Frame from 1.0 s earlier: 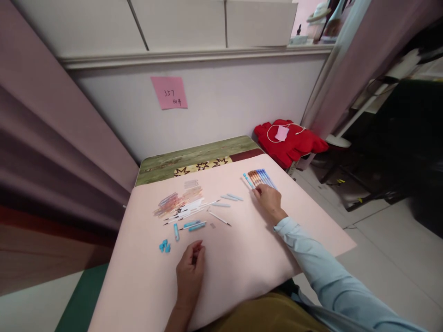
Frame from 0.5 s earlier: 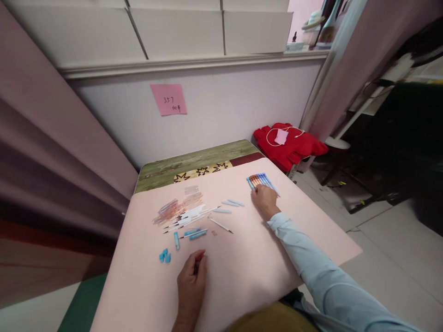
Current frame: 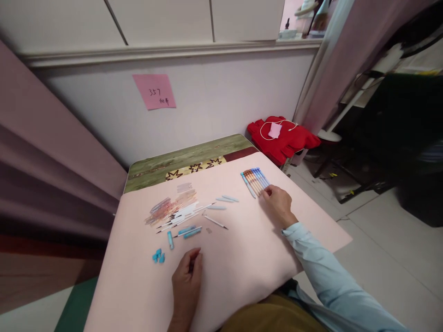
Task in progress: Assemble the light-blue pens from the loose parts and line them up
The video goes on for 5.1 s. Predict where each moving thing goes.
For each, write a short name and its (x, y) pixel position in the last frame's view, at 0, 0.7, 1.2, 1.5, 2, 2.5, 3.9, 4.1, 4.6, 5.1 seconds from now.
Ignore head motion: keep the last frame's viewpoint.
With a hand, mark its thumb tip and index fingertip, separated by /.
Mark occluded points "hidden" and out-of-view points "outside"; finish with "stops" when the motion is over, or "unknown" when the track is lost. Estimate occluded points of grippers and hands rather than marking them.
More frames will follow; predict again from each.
light-blue pen barrel: (192, 233) (192, 233) (192, 233) (192, 233) (192, 233) (192, 233) (188, 251) (188, 251) (203, 258) (197, 255)
left hand: (202, 257)/(200, 251) (203, 257)/(201, 252) (202, 257)/(202, 252) (202, 257)/(203, 252) (205, 258)/(204, 253) (200, 259)/(198, 256) (183, 261)/(186, 262) (180, 261)/(184, 259) (200, 275)/(200, 268) (191, 270)/(193, 263)
right hand: (265, 192)/(265, 194) (259, 195)/(261, 197) (255, 195)/(257, 195) (257, 194)/(258, 196) (235, 188)/(238, 192) (230, 196)/(230, 198) (216, 241)/(216, 240) (226, 230)/(226, 230) (216, 234)/(217, 228) (208, 231)/(208, 226)

